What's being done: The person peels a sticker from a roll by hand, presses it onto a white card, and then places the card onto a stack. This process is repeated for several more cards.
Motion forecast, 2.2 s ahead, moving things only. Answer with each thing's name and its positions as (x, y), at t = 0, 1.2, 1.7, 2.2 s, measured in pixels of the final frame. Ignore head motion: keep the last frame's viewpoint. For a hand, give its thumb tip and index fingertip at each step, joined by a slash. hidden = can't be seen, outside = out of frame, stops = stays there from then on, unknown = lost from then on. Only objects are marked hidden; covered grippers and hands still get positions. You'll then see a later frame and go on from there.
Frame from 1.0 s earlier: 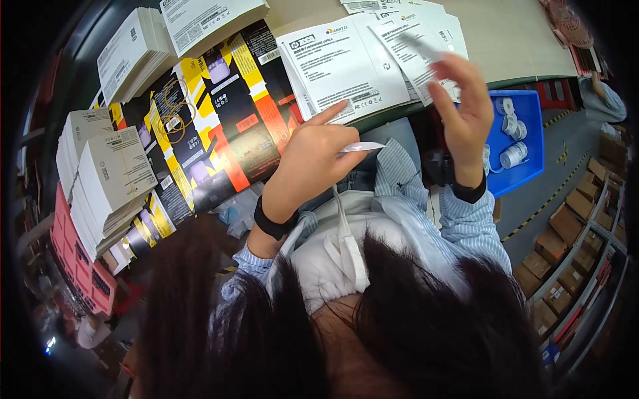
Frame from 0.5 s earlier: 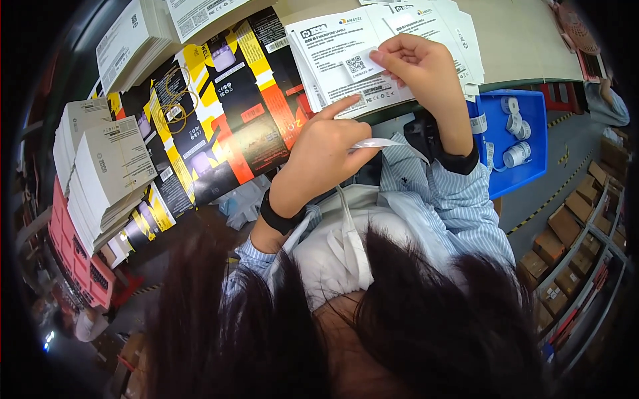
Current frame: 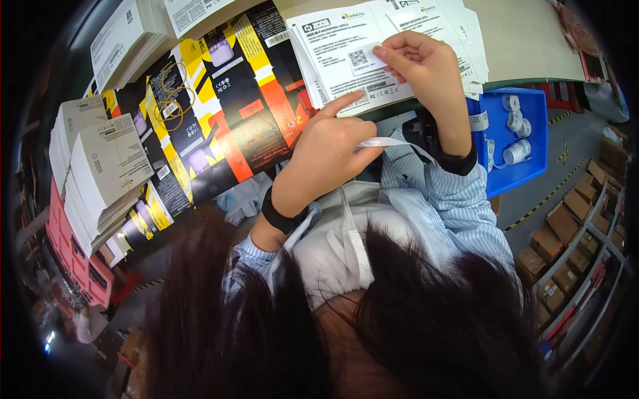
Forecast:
white printed card: (350, 56) (351, 54) (368, 80) (453, 43)
QR code sticker: (363, 59) (360, 53) (379, 76) hidden
white sticker backing strip: (384, 142) (386, 138) (359, 191) hidden
left hand: (378, 144)/(364, 144) (379, 148)/(363, 146) (328, 170)/(333, 162) (431, 93)/(437, 74)
right hand: (374, 50)/(379, 49) (375, 45)/(409, 17) (417, 105)/(396, 92) (476, 52)/(473, 39)

